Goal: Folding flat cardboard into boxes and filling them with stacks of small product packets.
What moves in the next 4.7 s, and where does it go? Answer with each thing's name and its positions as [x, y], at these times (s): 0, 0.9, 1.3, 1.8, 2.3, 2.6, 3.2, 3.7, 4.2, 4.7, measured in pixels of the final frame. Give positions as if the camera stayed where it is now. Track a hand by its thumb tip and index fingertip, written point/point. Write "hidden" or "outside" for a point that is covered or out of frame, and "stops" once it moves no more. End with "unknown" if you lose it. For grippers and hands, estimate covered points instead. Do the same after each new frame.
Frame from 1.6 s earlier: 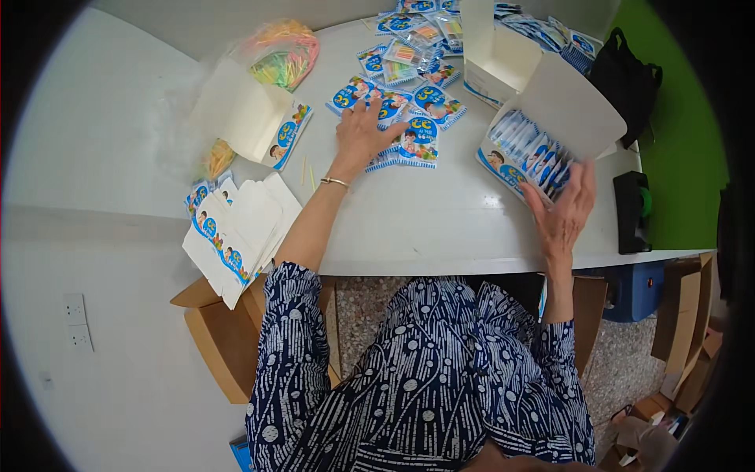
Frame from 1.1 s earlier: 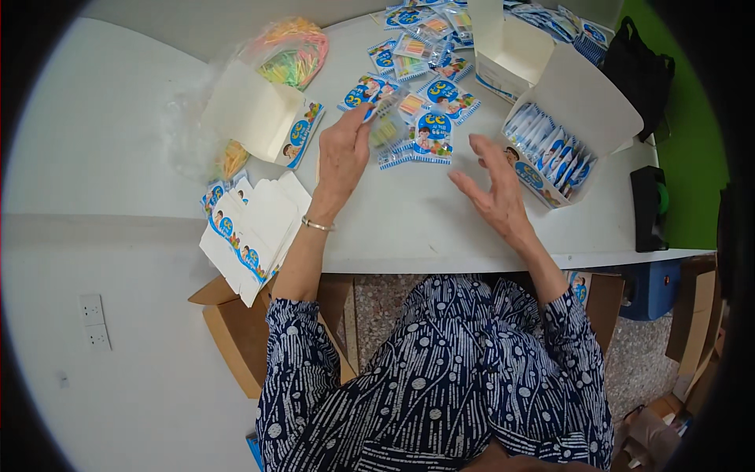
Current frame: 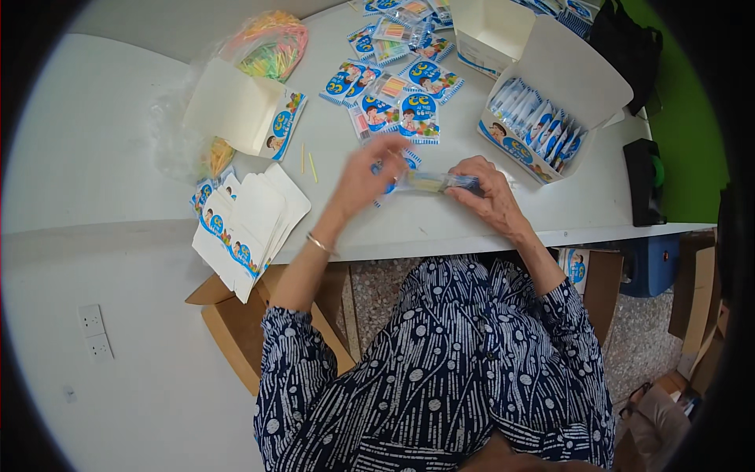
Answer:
stack of blue candy packets: [439, 182] [431, 188] [431, 187] [449, 188] [454, 197] [451, 165] [444, 168] [440, 176] [443, 185] [441, 183]
blue candy packet: [393, 172] [390, 177] [390, 177] [390, 177] [390, 177] [390, 179] [434, 210] hidden hidden hidden
blue candy packet: [375, 118] [377, 115] [360, 110] [457, 171] hidden hidden hidden hidden hidden hidden
left hand: [400, 155]/[400, 142] [384, 128]/[343, 98] [363, 122]/[332, 87] [431, 182]/[442, 160] [446, 203]/[450, 176] [381, 186]/[373, 167] [408, 210]/[414, 197] [423, 197]/[425, 168] [420, 204]/[428, 186] [424, 202]/[427, 172]
right hand: [454, 194]/[455, 174] [449, 200]/[447, 186] [449, 198]/[446, 183] [448, 198]/[467, 142] [454, 213]/[455, 167] [457, 184]/[464, 158] [453, 178]/[458, 155] [449, 221]/[454, 153] [450, 224]/[450, 159] [450, 213]/[448, 159]

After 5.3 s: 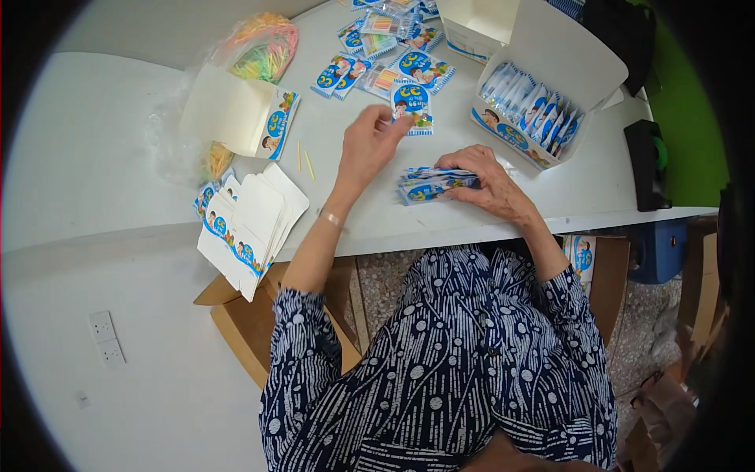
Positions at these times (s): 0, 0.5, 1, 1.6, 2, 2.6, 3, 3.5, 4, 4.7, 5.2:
blue candy packet: [412, 109] [394, 91] [396, 121] [427, 88] [342, 73] [370, 103] [434, 152] hidden hidden hidden hidden
blue candy packet: [423, 70] [423, 70] [423, 70] [430, 86] hidden hidden hidden hidden hidden hidden hidden
pair of blue candy packets: [340, 76] [340, 76] [340, 76] [340, 76] [336, 82] [368, 108] hidden hidden hidden hidden hidden
blue candy packet with clear back: hidden hidden hidden hidden hidden hidden [384, 31] [384, 31] [384, 31] [422, 65] [410, 66]
blue candy packet with clear back: hidden hidden hidden hidden hidden hidden [384, 52] [384, 52] [384, 52] [375, 115] [368, 124]
blue candy packet: hidden hidden hidden hidden hidden hidden [423, 42] [423, 42] [423, 42] [419, 112] [415, 122]
left hand: [416, 135]/[399, 115] [383, 98]/[379, 86] [388, 120]/[386, 101] [412, 96]/[415, 79] [341, 76]/[331, 66] [373, 111]/[357, 86] [417, 172]/[426, 124] [387, 138]/[405, 121] [371, 51]/[361, 50] [412, 98]/[396, 67] [413, 79]/[401, 73]
right hand: [451, 200]/[444, 171] [447, 199]/[443, 171] [448, 200]/[440, 173] [448, 199]/[441, 173] [446, 199]/[440, 173] [445, 197]/[440, 169] [438, 196]/[456, 124] [442, 202]/[459, 129] [444, 204]/[459, 146] stops

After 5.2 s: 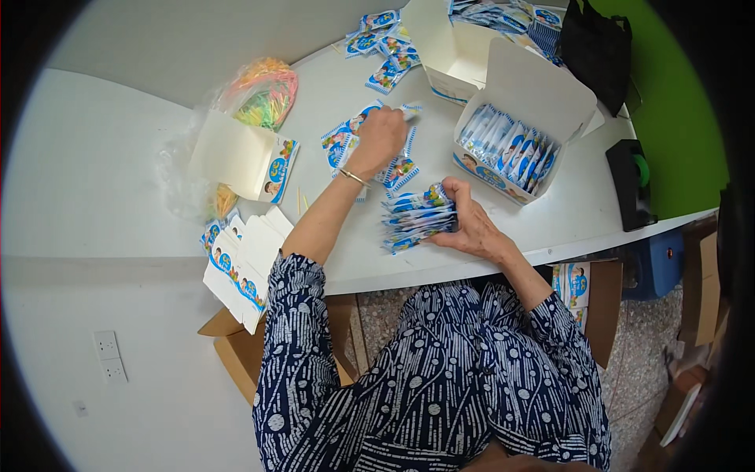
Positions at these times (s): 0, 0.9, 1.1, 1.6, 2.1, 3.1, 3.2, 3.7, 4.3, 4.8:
blue candy packet with clear back: [401, 112] [393, 137] [393, 135] [394, 143] [346, 158] [366, 194] [370, 196] [388, 195] hidden hidden
blue candy packet with clear back: [362, 169] [350, 186] [350, 186] [350, 186] [350, 186] [360, 167] [366, 172] hidden hidden hidden
left hand: [406, 123]/[395, 118] [373, 167]/[375, 151] [374, 166]/[371, 153] [393, 134]/[386, 126] [339, 149]/[331, 151] [360, 191]/[343, 174] [364, 191]/[348, 170] [382, 205]/[373, 172] [401, 192]/[412, 188] [390, 150]/[370, 139]
right hand: [429, 241]/[444, 184] [430, 241]/[442, 185] [430, 240]/[442, 184] [429, 241]/[443, 183] [431, 241]/[444, 184] [432, 243]/[442, 187] [432, 248]/[439, 190] [434, 254]/[435, 196] stops

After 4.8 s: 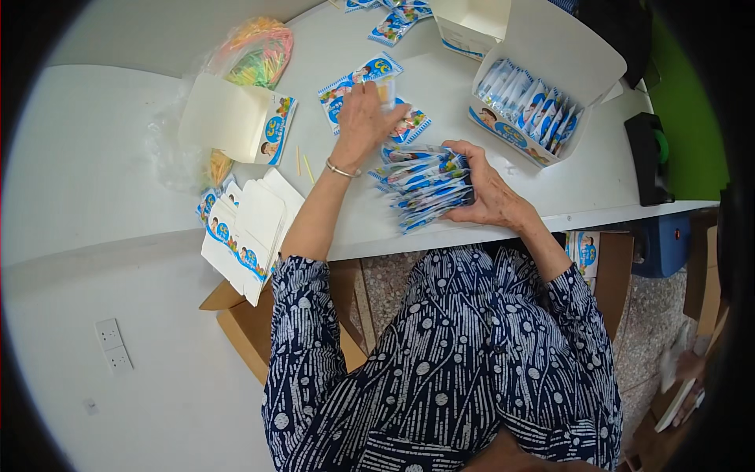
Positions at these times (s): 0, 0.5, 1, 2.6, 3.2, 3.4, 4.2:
stack of blue candy packets: [427, 185] [430, 183] [443, 176] [546, 101] [539, 99] [535, 100] [524, 99]
blue candy packet with clear back: [380, 94] [424, 148] hidden hidden hidden hidden hidden
left hand: [396, 105]/[373, 94] [415, 167]/[410, 145] [434, 216]/[427, 144] [554, 112]/[516, 42] [533, 113]/[538, 71] [526, 115]/[530, 81] [497, 56]/[498, 42]
right hand: [446, 219]/[450, 142] [445, 215]/[453, 140] [447, 219]/[452, 132] [567, 140]/[575, 129] [526, 145]/[554, 105] [530, 148]/[552, 109] [527, 141]/[528, 82]

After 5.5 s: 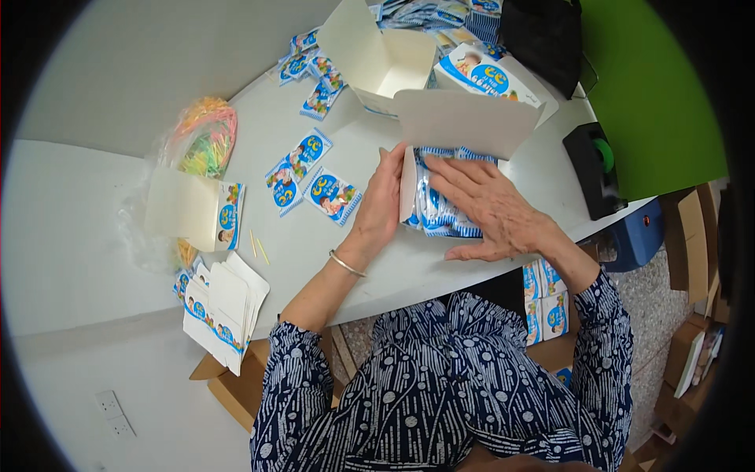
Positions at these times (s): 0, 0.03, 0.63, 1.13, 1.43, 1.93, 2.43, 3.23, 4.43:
left hand: [395, 154]/[412, 146] [394, 152]/[414, 145] [412, 171]/[402, 151] [388, 179]/[399, 156] [389, 178]/[401, 157] [397, 182]/[402, 155] [412, 188]/[405, 157] [424, 177]/[409, 138] [450, 203]/[469, 166]
right hand: [448, 253]/[437, 187] [447, 253]/[437, 185] [442, 254]/[428, 182] [443, 254]/[412, 204] [442, 253]/[413, 211] [439, 261]/[408, 216] [443, 235]/[421, 193] [467, 232]/[452, 186] [466, 228]/[461, 203]

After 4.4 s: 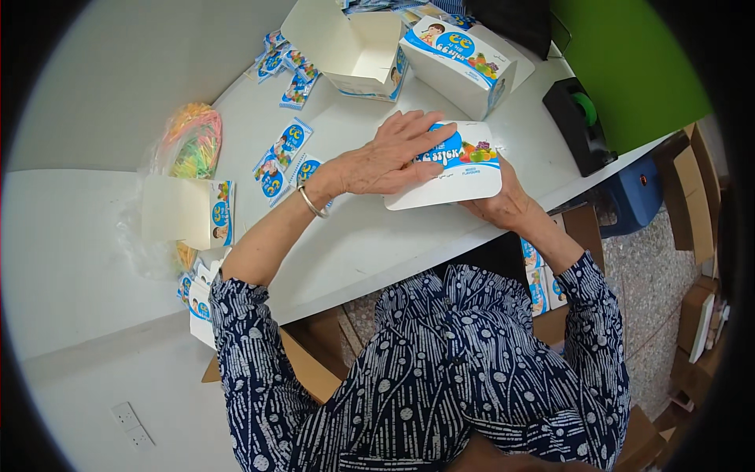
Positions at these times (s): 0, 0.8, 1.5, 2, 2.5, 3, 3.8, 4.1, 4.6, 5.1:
white and blue cardboard candy box: [442, 163] [434, 171] [431, 166] [432, 166] [431, 166] [432, 168] [433, 168] [432, 163] stops
left hand: [431, 169]/[446, 131] [425, 218]/[443, 167] [427, 205]/[452, 166] [424, 202]/[452, 175] [419, 203]/[448, 173] [401, 207]/[414, 163] [403, 204]/[412, 174] [418, 202]/[417, 170] [421, 197]/[429, 175] [419, 197]/[431, 177]
right hand: [452, 194]/[442, 169] [457, 213]/[457, 139] [453, 207]/[455, 146] [458, 195]/[460, 158] [479, 203]/[458, 158] [470, 212]/[458, 164] [451, 207]/[441, 172] [451, 197]/[444, 166] [470, 198]/[469, 166] [603, 141]/[605, 153]

